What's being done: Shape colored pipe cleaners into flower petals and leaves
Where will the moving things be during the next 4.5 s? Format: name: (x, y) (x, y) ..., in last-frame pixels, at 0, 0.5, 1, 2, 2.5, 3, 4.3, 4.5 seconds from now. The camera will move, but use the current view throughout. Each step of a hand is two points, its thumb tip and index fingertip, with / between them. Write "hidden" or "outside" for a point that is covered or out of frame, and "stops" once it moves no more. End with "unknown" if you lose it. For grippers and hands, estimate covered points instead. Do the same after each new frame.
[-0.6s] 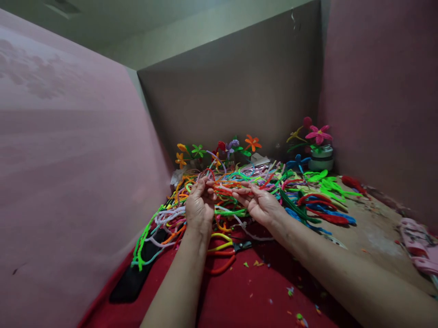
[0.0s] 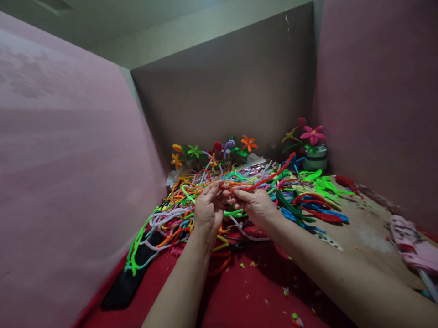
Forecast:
red pipe cleaner: (253, 187) (256, 180) (257, 176) (254, 179) (251, 181) (250, 182) (247, 182) (253, 180)
scissors with red and yellow handles: (229, 249) (229, 249) (227, 253) (212, 215) (214, 216) (214, 216) (217, 214) (216, 223)
left hand: (219, 184)/(222, 182) (206, 178)/(209, 183) (228, 257)/(226, 254) (199, 232)/(200, 228) (198, 232)/(200, 229) (198, 232)/(202, 230) (202, 232)/(206, 231) (208, 235)/(211, 234)
right hand: (234, 190)/(231, 189) (233, 188)/(233, 190) (235, 187)/(236, 188) (233, 191)/(231, 194) (232, 191)/(231, 198) (231, 192)/(232, 197) (230, 195)/(232, 201) (238, 185)/(238, 190)

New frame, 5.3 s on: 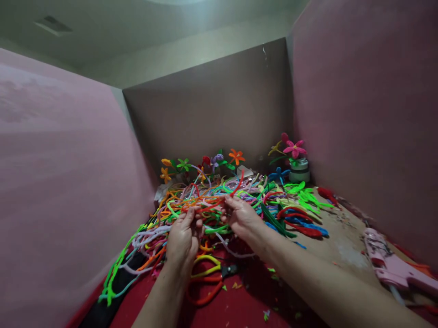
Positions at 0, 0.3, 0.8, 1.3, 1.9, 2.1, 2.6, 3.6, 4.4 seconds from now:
red pipe cleaner: (219, 201) (218, 200) (216, 211) (215, 212) (213, 215) (213, 216) (225, 201) (219, 201) (214, 206)
scissors with red and yellow handles: (220, 273) (220, 273) (220, 273) (220, 273) (220, 273) (220, 273) (217, 270) (193, 232) (195, 234)
left hand: (198, 206)/(198, 209) (186, 207)/(188, 209) (200, 213)/(197, 211) (209, 218)/(209, 217) (208, 220)/(207, 221) (207, 218)/(208, 219) (212, 283)/(215, 276) (178, 252)/(182, 246) (180, 252)/(184, 249)
right hand: (224, 196)/(222, 198) (232, 192)/(232, 192) (215, 210)/(215, 207) (210, 218)/(210, 219) (213, 216)/(210, 224) (214, 216)/(210, 222) (216, 206)/(215, 209) (211, 207)/(210, 214) (211, 211)/(209, 217)

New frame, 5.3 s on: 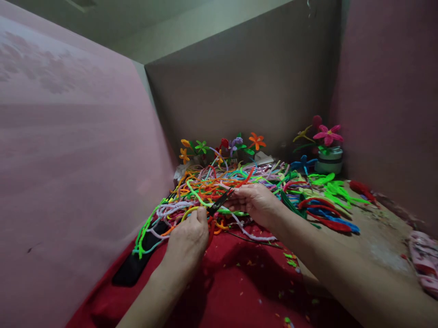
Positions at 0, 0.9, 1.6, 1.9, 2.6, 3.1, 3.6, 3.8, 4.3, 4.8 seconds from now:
red pipe cleaner: (234, 187) (241, 179) (240, 177) (240, 181) (224, 193) (224, 197) (225, 202) (225, 203) (224, 206) (220, 200)
scissors with red and yellow handles: (213, 210) (230, 241) (236, 247) stops
left hand: (198, 223)/(202, 223) (223, 247)/(224, 248) (220, 178)/(224, 182) (211, 175)/(217, 177) (230, 187)/(229, 188) (231, 187)/(227, 191) (231, 188)/(226, 191) (233, 187)/(227, 194) (231, 188)/(223, 197) (222, 183)/(216, 188)
right hand: (234, 195)/(229, 196) (244, 176)/(244, 178) (248, 170)/(250, 172) (250, 169)/(253, 171) (233, 191)/(232, 201) (231, 196)/(229, 200) (230, 196)/(232, 196) (230, 196)/(228, 196) (230, 197)/(230, 201) (223, 202)/(224, 207)

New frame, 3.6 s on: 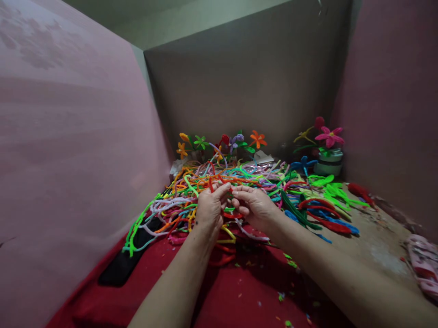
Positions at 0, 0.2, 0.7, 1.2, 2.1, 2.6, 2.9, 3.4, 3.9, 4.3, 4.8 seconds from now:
red pipe cleaner: (226, 199) (226, 201) (225, 203) (221, 197) (214, 207) (216, 210) (216, 207) (221, 182) stops
left hand: (233, 184)/(227, 188) (235, 184)/(229, 190) (233, 185)/(224, 194) (223, 179)/(217, 184) (204, 172)/(207, 188) (201, 169)/(207, 188) (197, 170)/(205, 185) (229, 187)/(231, 182) (230, 185)/(232, 183) (230, 184)/(230, 190) (230, 185)/(231, 189)
right hand: (232, 193)/(233, 193) (232, 193)/(230, 193) (232, 194)/(232, 199) (224, 199)/(225, 204) (221, 221)/(222, 226) (222, 215)/(225, 220) (221, 219)/(226, 223) (226, 200)/(227, 205) (228, 197)/(227, 201) (229, 197)/(228, 202) (232, 194)/(228, 193)

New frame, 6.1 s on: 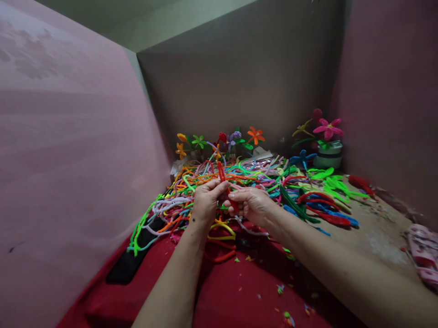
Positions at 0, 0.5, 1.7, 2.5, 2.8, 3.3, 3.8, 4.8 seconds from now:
red pipe cleaner: (226, 189) (224, 185) (227, 183) (220, 188) (215, 188) (228, 171) (231, 169) (223, 193)
left hand: (229, 183)/(228, 190) (228, 182)/(224, 194) (231, 195)/(233, 201) (227, 183)/(221, 194) (225, 187)/(227, 182) (230, 179)/(226, 188) (227, 177)/(229, 177) (228, 188)/(225, 192)
right hand: (229, 197)/(227, 192) (231, 194)/(229, 194) (232, 199)/(233, 200) (233, 186)/(230, 197) (229, 182)/(230, 191) (232, 186)/(229, 198) (233, 179)/(234, 187) (228, 193)/(232, 204)

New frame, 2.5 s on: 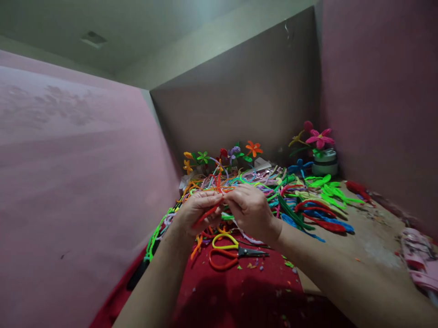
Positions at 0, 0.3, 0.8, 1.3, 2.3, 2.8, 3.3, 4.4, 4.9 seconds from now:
red pipe cleaner: (218, 202) (212, 203) (223, 188) (227, 185) (223, 205) (226, 203) (228, 202) (231, 216) (236, 200)
left hand: (224, 198)/(220, 207) (220, 202)/(221, 198) (224, 194)/(222, 202) (224, 192)/(226, 191) (226, 202)/(225, 205) (227, 199)/(226, 202) (228, 197)/(227, 202) (234, 202)/(232, 207) (237, 202)/(237, 206)
right hand: (228, 200)/(226, 209) (223, 198)/(224, 205) (226, 200)/(226, 210) (228, 194)/(230, 200) (227, 206)/(231, 215) (224, 208)/(224, 213) (227, 208)/(232, 216) (228, 214)/(234, 218) (233, 199)/(235, 202)

